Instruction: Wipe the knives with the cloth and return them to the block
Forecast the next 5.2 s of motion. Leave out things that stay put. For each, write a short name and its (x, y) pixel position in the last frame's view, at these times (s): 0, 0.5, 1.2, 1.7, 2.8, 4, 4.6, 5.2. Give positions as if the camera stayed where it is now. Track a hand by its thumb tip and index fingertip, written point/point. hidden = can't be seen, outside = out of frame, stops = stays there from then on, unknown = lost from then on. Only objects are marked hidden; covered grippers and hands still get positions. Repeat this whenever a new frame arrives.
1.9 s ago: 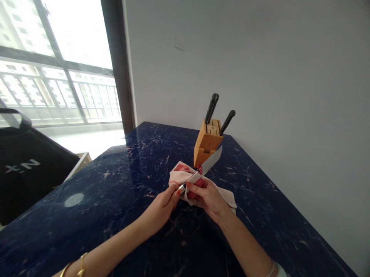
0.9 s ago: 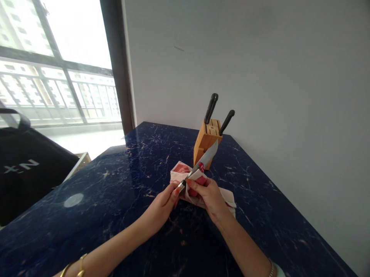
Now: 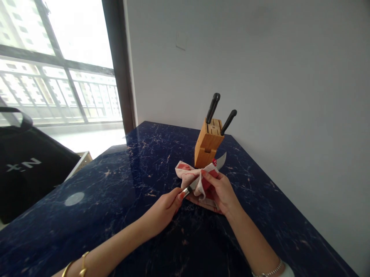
large chef's knife with steel and black handle: (200, 179) (198, 175) (200, 187) (197, 179) (189, 167) (190, 168) stops
pink and red patterned cloth: (201, 185) (197, 186) (214, 188) (204, 184) (199, 185) stops
left hand: (184, 195)/(186, 203) (183, 193)/(188, 188) (186, 197)/(186, 206) (184, 194)/(185, 200) (179, 187)/(182, 190) (181, 189)/(184, 192) (182, 192)/(184, 190) (182, 191)/(184, 193)
right hand: (204, 172)/(202, 173) (191, 181)/(188, 175) (223, 165)/(224, 165) (208, 170)/(207, 172) (192, 181)/(189, 177) (193, 184)/(187, 180) stops

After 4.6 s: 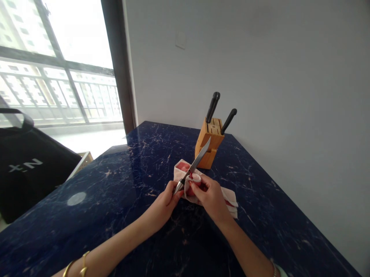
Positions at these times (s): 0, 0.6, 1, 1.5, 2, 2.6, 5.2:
large chef's knife with steel and black handle: (191, 168) (192, 169) (195, 177) (196, 175) (200, 180) (199, 183) (199, 177)
pink and red patterned cloth: (198, 185) (199, 186) (197, 185) (196, 184) (202, 183) (212, 186) hidden
left hand: (182, 191)/(184, 190) (182, 190)/(184, 193) (184, 195)/(181, 195) (182, 194)/(182, 192) (184, 199)/(184, 196) (183, 200)/(184, 198) (183, 197)/(184, 192)
right hand: (193, 183)/(187, 180) (192, 184)/(186, 181) (192, 185)/(188, 181) (193, 180)/(192, 183) (201, 172)/(203, 182) (223, 163)/(222, 165) unknown

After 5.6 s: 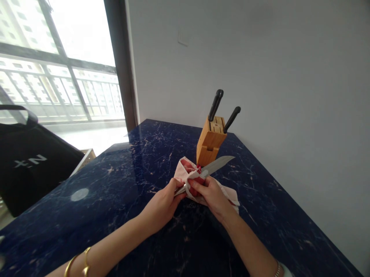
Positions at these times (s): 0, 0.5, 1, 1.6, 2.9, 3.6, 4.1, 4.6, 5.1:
large chef's knife with steel and black handle: (201, 175) (201, 172) (202, 175) (199, 178) (201, 172) (198, 165) (185, 166) (167, 174) (167, 179)
pink and red patterned cloth: (199, 185) (196, 185) (197, 185) (207, 184) (200, 184) (202, 185) (205, 183) (208, 185) (208, 185)
left hand: (183, 194)/(185, 190) (182, 193)/(184, 187) (182, 195)/(186, 190) (185, 194)/(187, 192) (184, 192)/(185, 189) (188, 195)/(190, 188) (182, 185)/(178, 193) (174, 173)/(171, 194) (171, 178)/(170, 195)
right hand: (190, 182)/(189, 184) (193, 185)/(191, 182) (192, 183)/(192, 187) (210, 167)/(207, 168) (194, 179)/(190, 178) (190, 180)/(187, 179) (187, 184)/(186, 184) (189, 189)/(186, 190) (188, 187)/(187, 189)

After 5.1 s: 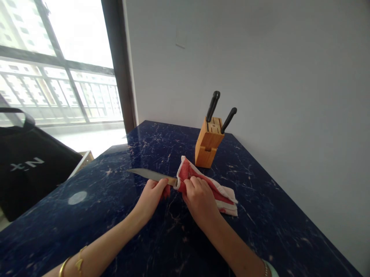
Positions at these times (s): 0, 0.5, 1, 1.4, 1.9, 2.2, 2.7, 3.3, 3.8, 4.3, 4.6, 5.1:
large chef's knife with steel and black handle: (165, 179) (160, 171) (164, 173) (164, 172) (171, 169) (175, 173) (179, 177) (175, 173) (161, 168) (157, 168) (165, 171) (190, 158)
pink and red patterned cloth: (206, 185) (203, 185) (202, 182) (201, 183) (201, 181) (201, 180) (198, 183) (201, 183) (205, 187) stops
left hand: (169, 178)/(168, 196) (152, 168)/(153, 184) (156, 171)/(158, 188) (156, 171)/(157, 186) (163, 171)/(170, 184) (171, 176)/(177, 188) (176, 180)/(175, 199) (171, 174)/(173, 190) (158, 169)/(162, 182) (154, 169)/(159, 179) (161, 171)/(167, 182) (165, 171)/(176, 193)
right hand: (186, 188)/(186, 189) (186, 184)/(190, 178) (185, 188)/(186, 185) (190, 183)/(189, 186) (208, 166)/(202, 168) (209, 166)/(203, 170) (195, 173)/(194, 178) (211, 166)/(207, 168) (211, 169)/(210, 171) (221, 171)/(215, 158) (202, 167)/(201, 158) (215, 151)/(214, 150)

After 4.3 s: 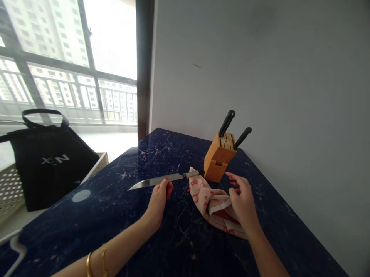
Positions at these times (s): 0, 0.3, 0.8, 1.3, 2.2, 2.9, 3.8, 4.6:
large chef's knife with steel and black handle: (172, 178) (181, 181) (211, 174) (281, 128) (259, 117) (242, 123) (237, 136) (237, 136)
small black-handled paring knife: (239, 142) (239, 142) (239, 142) (239, 142) (239, 142) (239, 142) (279, 109) (198, 186)
left hand: (169, 178)/(173, 188) (177, 181)/(181, 193) (182, 182)/(191, 205) (202, 224)/(195, 233) (202, 223)/(194, 234) (201, 219)/(192, 231) (198, 215)/(192, 230) (193, 194)/(205, 200)
right hand: (233, 188)/(228, 173) (216, 182)/(215, 172) (234, 170)/(232, 169) (295, 92)/(293, 101) (278, 90)/(280, 97) (228, 122)/(241, 125) (296, 94)/(290, 95) (209, 195)/(207, 191)

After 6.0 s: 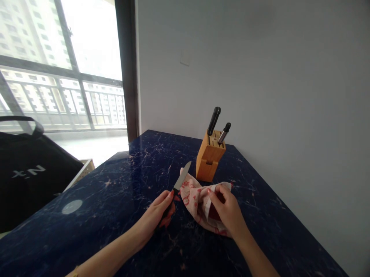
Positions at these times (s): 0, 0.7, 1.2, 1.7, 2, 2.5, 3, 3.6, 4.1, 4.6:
pink and red patterned cloth: (205, 202) (204, 198) (202, 200) (201, 201) (200, 202) (197, 202) (203, 205) (201, 204) (197, 202) (196, 204)
small black-handled paring knife: (176, 190) (185, 201) (182, 198) (189, 202) (191, 204) (189, 202) (188, 206) (183, 198) (183, 197) (186, 198)
left hand: (174, 192)/(178, 200) (184, 206)/(186, 212) (182, 202)/(184, 207) (186, 211)/(188, 218) (187, 210)/(190, 219) (184, 210)/(187, 216) (185, 211)/(189, 216) (181, 204)/(184, 208) (180, 202)/(184, 206) (184, 205)/(188, 203)
right hand: (210, 190)/(213, 199) (192, 202)/(192, 205) (198, 197)/(199, 184) unknown

